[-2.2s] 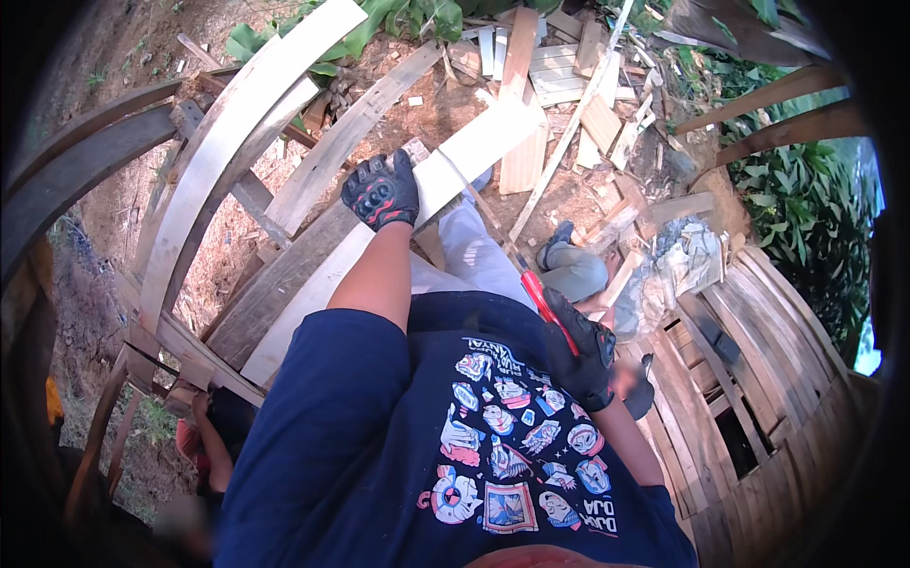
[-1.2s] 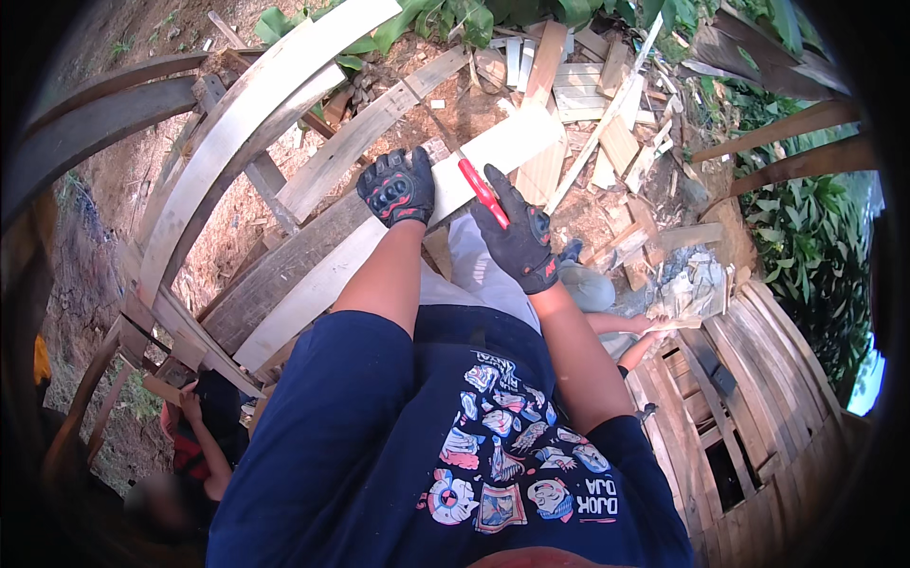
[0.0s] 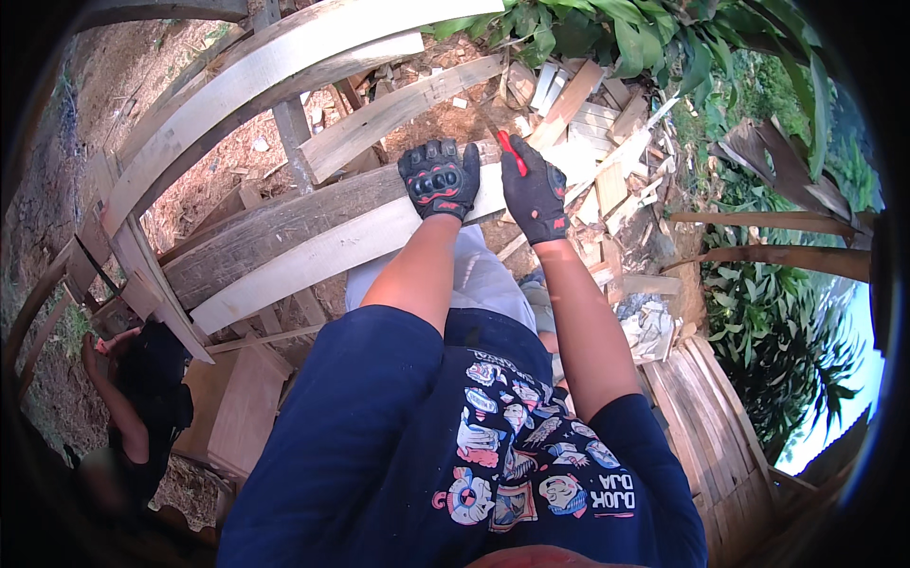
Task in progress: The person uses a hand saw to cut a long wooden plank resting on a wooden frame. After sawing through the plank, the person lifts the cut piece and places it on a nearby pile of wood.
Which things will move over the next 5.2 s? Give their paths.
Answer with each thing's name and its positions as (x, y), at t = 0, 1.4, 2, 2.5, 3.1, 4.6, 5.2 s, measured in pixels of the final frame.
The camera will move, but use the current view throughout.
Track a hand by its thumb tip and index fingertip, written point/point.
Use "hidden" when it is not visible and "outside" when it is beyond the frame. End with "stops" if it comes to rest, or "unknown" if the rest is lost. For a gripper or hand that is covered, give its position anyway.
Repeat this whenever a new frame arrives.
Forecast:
red-handled hand saw: (503, 138) (513, 154) (562, 257) (546, 231) (542, 216) (499, 148) (579, 284)
long pale wooden plank: (363, 239) (369, 231) (369, 234) (366, 236) (366, 235) (381, 240) (375, 242)
right hand: (510, 158)/(517, 145) (517, 178)/(524, 155) (570, 305)/(582, 273) (557, 276)/(565, 243) (551, 256)/(558, 228) (507, 184)/(508, 154) (592, 332)/(596, 299)

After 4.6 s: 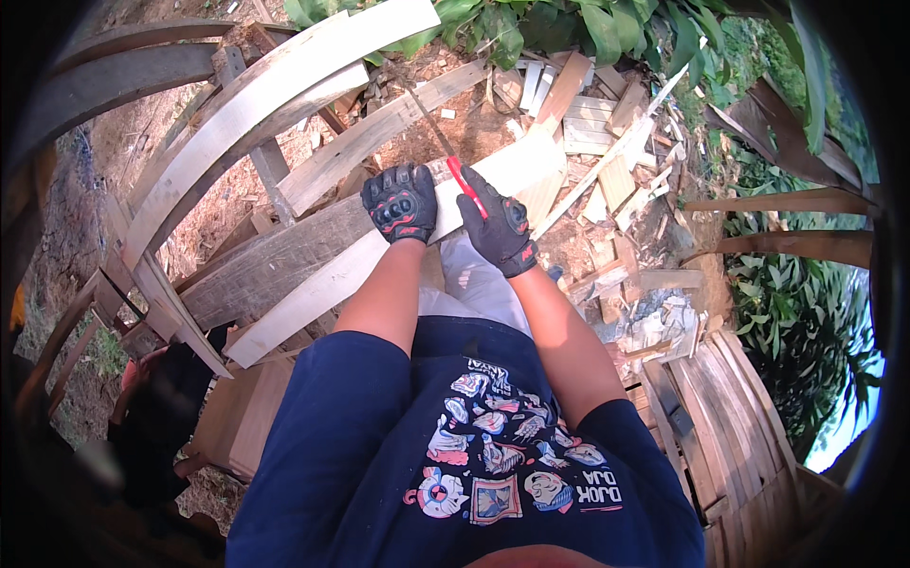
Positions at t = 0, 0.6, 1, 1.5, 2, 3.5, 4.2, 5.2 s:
red-handled hand saw: (454, 165) (530, 301) (484, 220) (460, 159) (470, 175) (458, 163) (525, 277) (462, 176)
right hand: (464, 200)/(465, 170) (548, 350)/(551, 315) (496, 256)/(501, 224) (467, 180)/(471, 162) (486, 213)/(492, 184) (470, 193)/(473, 169) (538, 323)/(544, 292) (472, 217)/(477, 185)

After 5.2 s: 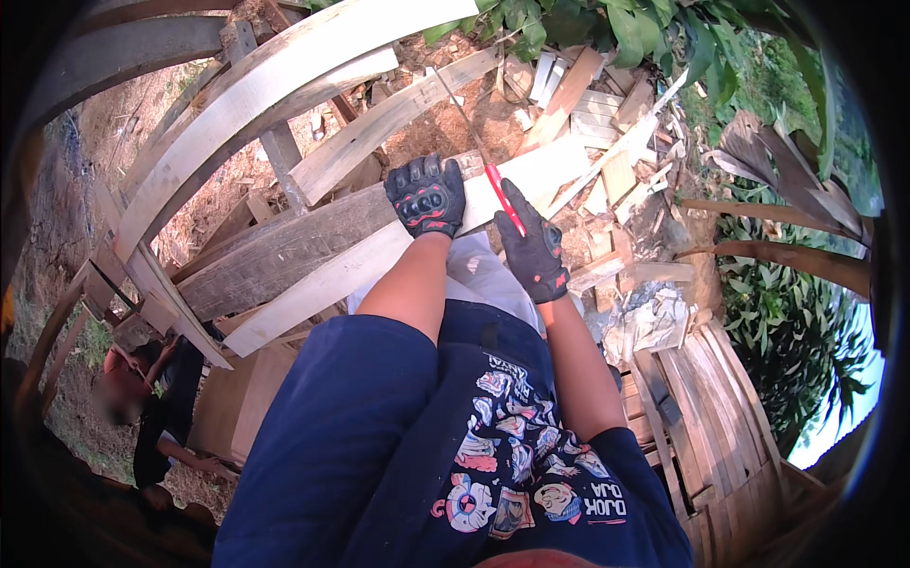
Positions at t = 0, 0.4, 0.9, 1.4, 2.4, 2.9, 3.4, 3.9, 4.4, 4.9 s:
red-handled hand saw: (492, 172) (563, 308) (516, 212) (489, 165) (520, 241) (535, 212) (519, 223) (487, 155) stops
long pale wooden plank: (370, 257) (372, 253) (374, 251) (368, 248) (370, 224) (363, 228) (363, 228) (355, 237) (359, 234) (318, 281)
left hand: (449, 163)/(433, 158) (450, 161)/(432, 156) (450, 165)/(434, 159) (447, 165)/(429, 157) (432, 158)/(419, 167) (431, 157)/(418, 163) (431, 161)/(414, 168) (434, 162)/(417, 168) (439, 158)/(417, 156) (402, 205)/(387, 177)
right hand: (500, 214)/(505, 182) (572, 359)/(580, 326) (523, 258)/(527, 230) (494, 202)/(495, 170) (516, 281)/(529, 254) (548, 234)/(560, 207) (506, 267)/(525, 227) (481, 191)/(486, 161) (479, 193)/(482, 161) (487, 177)/(492, 146)

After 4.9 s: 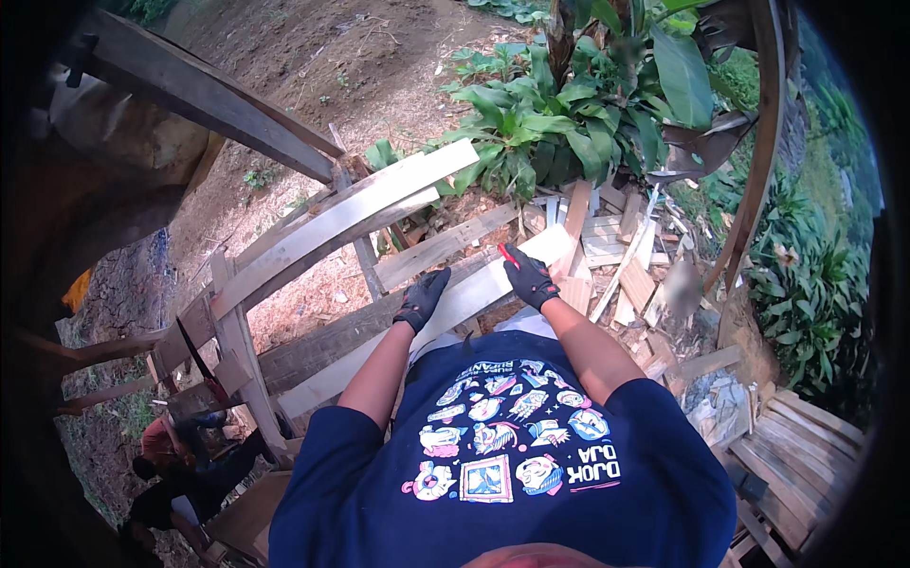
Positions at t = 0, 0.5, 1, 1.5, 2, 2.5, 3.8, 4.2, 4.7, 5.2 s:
red-handled hand saw: (503, 250) (516, 242) (524, 241) (517, 249) (518, 247) (516, 254) (524, 237) (514, 257) stops
long pale wooden plank: (387, 341) (378, 357) (378, 357) (378, 357) (378, 357) (378, 357) (405, 320) stops
right hand: (506, 264)/(508, 247) (519, 256)/(521, 237) (525, 255)/(527, 238) (517, 262)/(521, 244) (522, 261)/(524, 243) (516, 276)/(529, 255) (508, 242)/(515, 252) (514, 271)/(525, 259) (514, 273)/(524, 257) (516, 266)/(520, 261)

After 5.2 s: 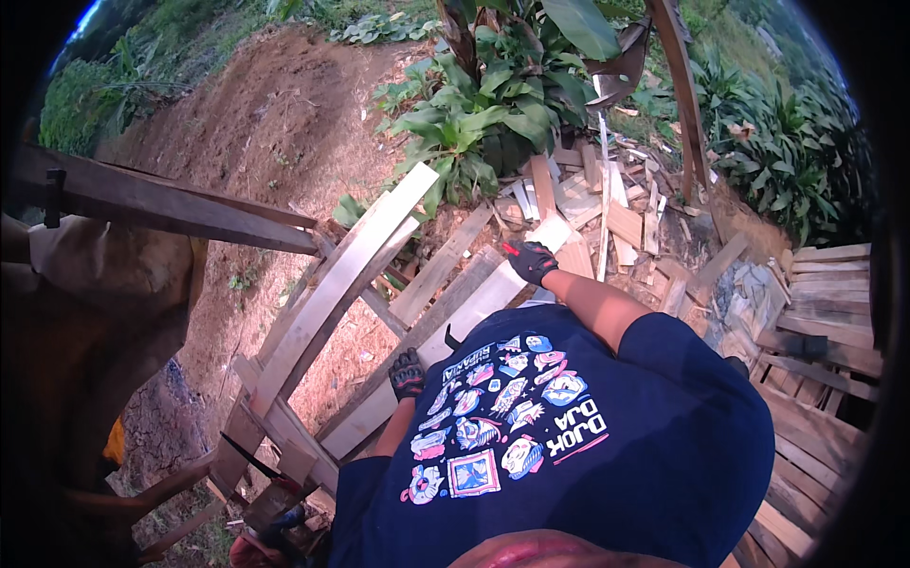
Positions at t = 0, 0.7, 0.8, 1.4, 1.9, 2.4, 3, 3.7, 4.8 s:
red-handled hand saw: (508, 247) (503, 222) (499, 220) (504, 226) (505, 251) (482, 232) (512, 233) (563, 248) (572, 290)
right hand: (512, 255)/(513, 251) (512, 246)/(513, 247) (510, 245)/(511, 246) (504, 240)/(508, 242) (509, 260)/(511, 250) (486, 242)/(486, 231) (519, 243)/(517, 233) (574, 263)/(573, 245) (587, 311)/(586, 289)

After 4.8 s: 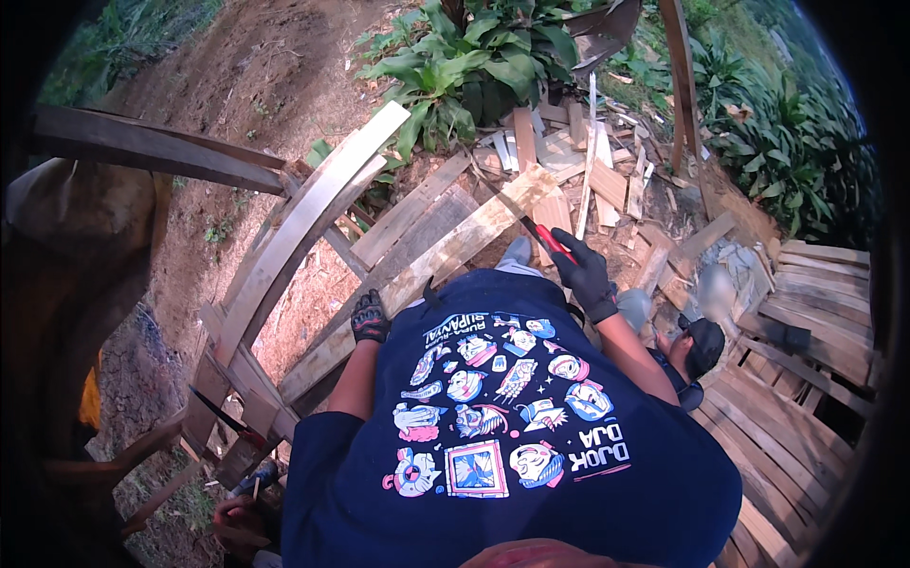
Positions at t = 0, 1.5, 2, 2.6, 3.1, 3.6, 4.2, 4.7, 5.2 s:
red-handled hand saw: (540, 231) (537, 205) (539, 212) (541, 191) (495, 172) (510, 188) (485, 171) (517, 189) (492, 171)
long pale wooden plank: (405, 285) (401, 263) (382, 283) (406, 263) (399, 271) stops
left hand: (393, 314)/(371, 290) (384, 283)/(356, 270) (449, 254)/(417, 224) (488, 207)/(452, 184) (474, 202)/(449, 181) (475, 204)/(455, 187) (478, 204)/(458, 190) (478, 205)/(457, 190) (468, 204)/(443, 179)
right hand: (556, 254)/(556, 231) (545, 233)/(550, 207) (555, 241)/(556, 217) (561, 231)/(555, 198) (520, 200)/(515, 174) (536, 212)/(528, 189) (507, 188)/(501, 171) (542, 210)/(532, 189) (517, 187)/(511, 174)

